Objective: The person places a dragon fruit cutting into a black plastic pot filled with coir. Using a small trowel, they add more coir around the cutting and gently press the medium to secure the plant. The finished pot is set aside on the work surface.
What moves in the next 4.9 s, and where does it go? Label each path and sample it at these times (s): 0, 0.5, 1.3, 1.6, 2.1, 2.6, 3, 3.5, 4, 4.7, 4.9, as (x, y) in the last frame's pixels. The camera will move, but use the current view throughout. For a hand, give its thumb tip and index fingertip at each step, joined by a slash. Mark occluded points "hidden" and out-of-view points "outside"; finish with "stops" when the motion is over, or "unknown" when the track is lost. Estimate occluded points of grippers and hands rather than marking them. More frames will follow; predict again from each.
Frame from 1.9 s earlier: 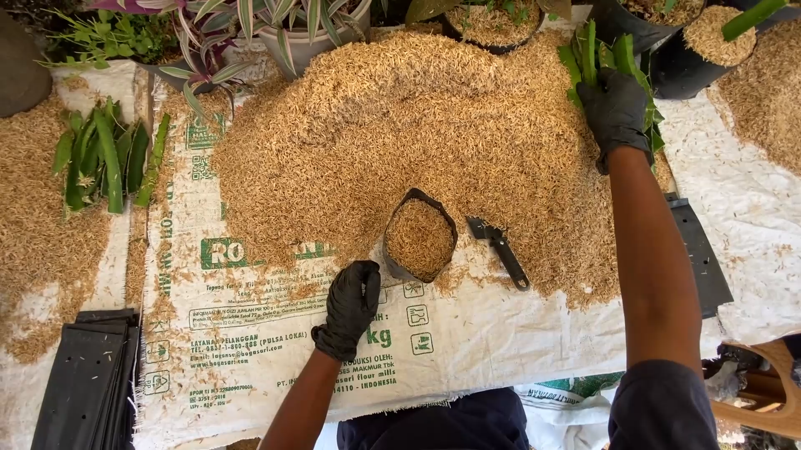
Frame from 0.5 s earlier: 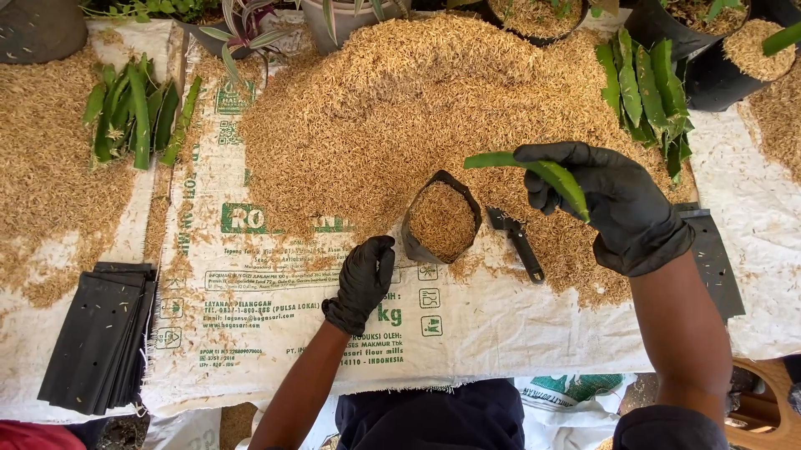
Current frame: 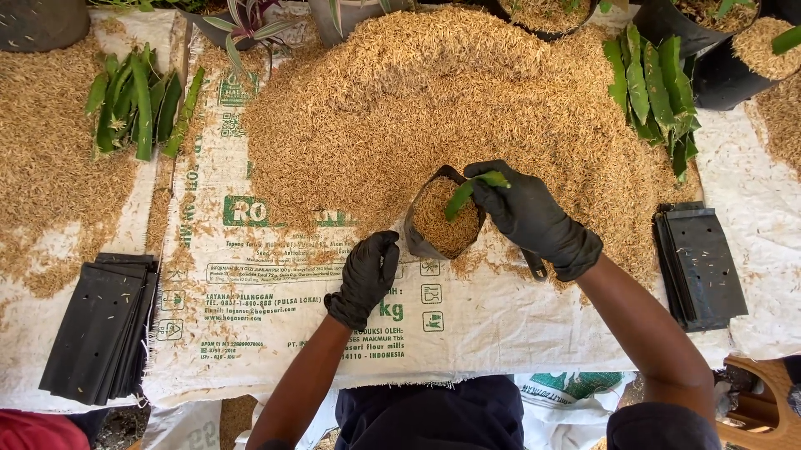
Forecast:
green dragon fruit cutting: (469, 186) (456, 196) (458, 218) (461, 213) (448, 216) (454, 209) (455, 219) (456, 217) (461, 219) (456, 215) (454, 217)
small black trowel: (524, 250) (524, 250) hidden hidden hidden hidden hidden (515, 225) (509, 209) (528, 217) (517, 214)
left hand: (395, 249)/(388, 225) (415, 259)/(394, 224) (440, 255)/(405, 212) (436, 255)/(404, 210) (432, 261)/(402, 212) (454, 237)/(443, 190) (455, 227)/(451, 177) (464, 237)/(460, 194) (460, 240)/(466, 195) (446, 245)/(463, 200) (456, 239)/(462, 201)
right hand: (479, 187)/(468, 172) (466, 178)/(448, 172) (457, 204)/(439, 195) (462, 194)/(440, 191) (460, 204)/(441, 192) (462, 199)/(446, 181) (469, 212)/(452, 177) (514, 258)/(535, 263) (508, 214)/(522, 217) (535, 230)/(549, 222) (526, 234)/(542, 221)

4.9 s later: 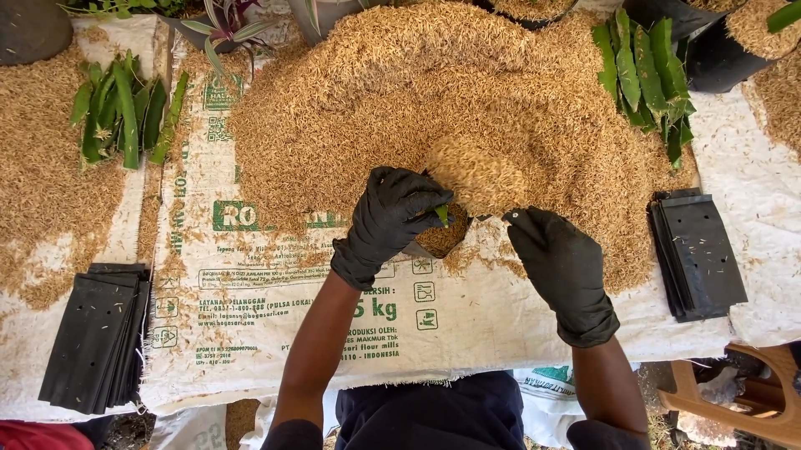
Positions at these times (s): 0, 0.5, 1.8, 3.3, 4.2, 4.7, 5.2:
small black trowel: (503, 210) (533, 203) (523, 211) (497, 202) (493, 209) (536, 218) (500, 212)
left hand: (445, 237)/(449, 198) (447, 230)/(451, 196) (454, 219)/(450, 180) (458, 224)/(453, 173) (459, 232)/(449, 180) (453, 227)/(452, 187) (448, 231)/(452, 183)
right hand: (514, 229)/(531, 216) (537, 233)/(557, 222) (531, 227)/(546, 214) (518, 235)/(522, 211) (516, 238)/(514, 216) (545, 245)/(561, 234) (498, 221)/(510, 221)

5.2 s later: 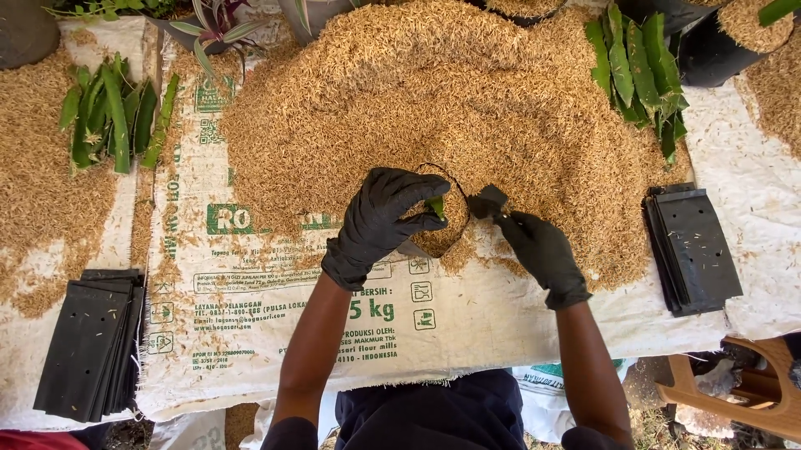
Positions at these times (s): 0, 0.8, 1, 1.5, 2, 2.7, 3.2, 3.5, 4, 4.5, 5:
small black trowel: (494, 210) (536, 227) (548, 257) (459, 253) (473, 250) (470, 236) (479, 263) (558, 253) (509, 202) (512, 197) (490, 183)
left hand: (441, 231)/(444, 182) (410, 229)/(397, 165) (382, 183)/(390, 163) (356, 190)/(371, 175) (361, 192)/(374, 176) (395, 212)/(399, 176) (386, 199)/(400, 183) (395, 200)/(410, 180) (413, 217)/(421, 199) (416, 207)/(418, 181) (432, 223)/(424, 173)
right hand: (493, 219)/(505, 219) (542, 246)/(560, 231) (574, 292)/(572, 259) (496, 275)/(480, 249) (510, 267)/(493, 258) (503, 259)/(495, 237) (517, 286)/(497, 271) (587, 289)/(574, 266) (511, 218)/(524, 208) (529, 229)/(541, 201) (515, 217)/(525, 185)

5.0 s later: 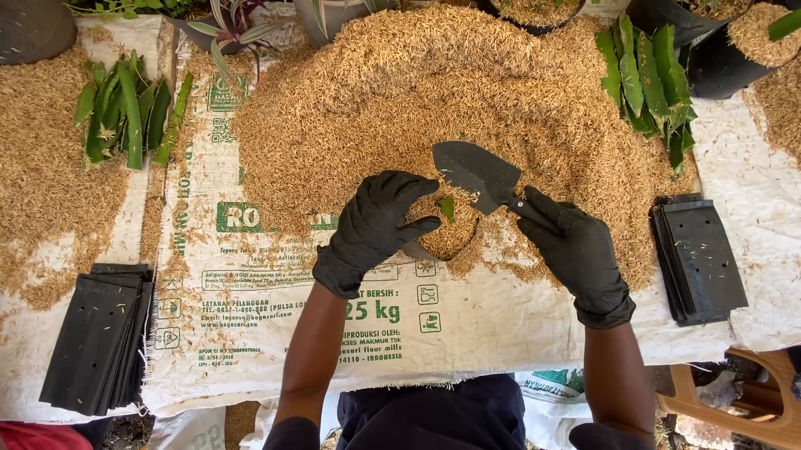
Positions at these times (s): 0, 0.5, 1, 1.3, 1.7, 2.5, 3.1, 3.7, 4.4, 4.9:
small black trowel: (501, 190) (477, 179) (486, 189) (508, 201) (497, 189) (513, 208) (519, 271) (512, 288) (521, 256) (538, 242)
left hand: (441, 227)/(436, 178) (456, 222)/(447, 187) (452, 222)/(444, 185) (452, 221)/(447, 184) (450, 222)/(447, 185) (442, 237)/(440, 185) (435, 226)/(433, 209) (428, 229)/(428, 222) (456, 269)/(444, 235) (452, 280)/(444, 245)
right hand: (525, 224)/(535, 193) (505, 206)/(508, 171) (514, 219)/(517, 183) (530, 233)/(536, 205) (524, 222)/(526, 192) (535, 243)/(545, 212) (545, 310)/(548, 272) (549, 325)/(543, 286) (535, 275)/(539, 263) (558, 278)/(567, 254)

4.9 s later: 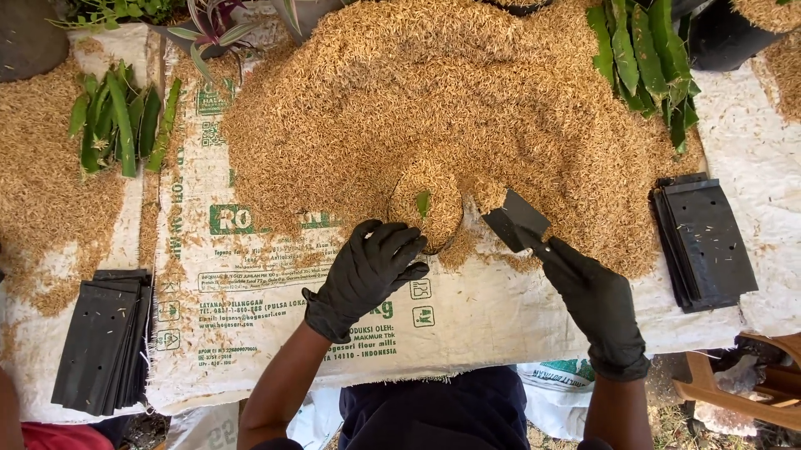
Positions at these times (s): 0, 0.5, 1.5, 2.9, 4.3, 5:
small black trowel: (527, 233) (502, 260) (554, 231) (536, 232) (458, 223) (492, 215)
left hand: (434, 276)/(425, 240) (393, 251)/(391, 229) (440, 274)/(436, 238) (406, 256)/(408, 233) (397, 239)/(405, 235) (437, 269)/(424, 252)
right hand: (548, 268)/(557, 244) (536, 296)/(532, 258) (570, 271)/(555, 247) (502, 236)/(501, 221) (440, 227)/(437, 220) (463, 217)/(464, 223)

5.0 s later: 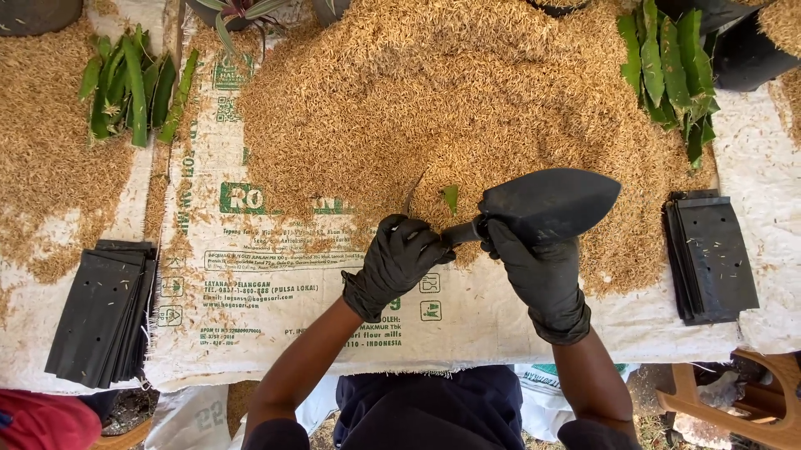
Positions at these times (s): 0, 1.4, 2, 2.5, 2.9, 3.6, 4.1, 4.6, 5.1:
small black trowel: (519, 212) (508, 198) (573, 184) (529, 188) (594, 177) (536, 144) (533, 130) (510, 127) (530, 140)
left hand: (455, 263)/(444, 245) (482, 232)/(470, 224) (478, 244)/(471, 227) (477, 237)/(466, 220) (394, 175)/(402, 151) (453, 164)/(476, 146) (451, 176)/(465, 147) stops
right hand: (490, 213)/(489, 219) (501, 225)/(497, 187) (536, 192)/(536, 185) (503, 204)/(510, 183) (559, 179)/(560, 170) (504, 154)/(508, 148) (500, 140)/(502, 127) (488, 140)/(488, 134) (507, 158)/(509, 153)

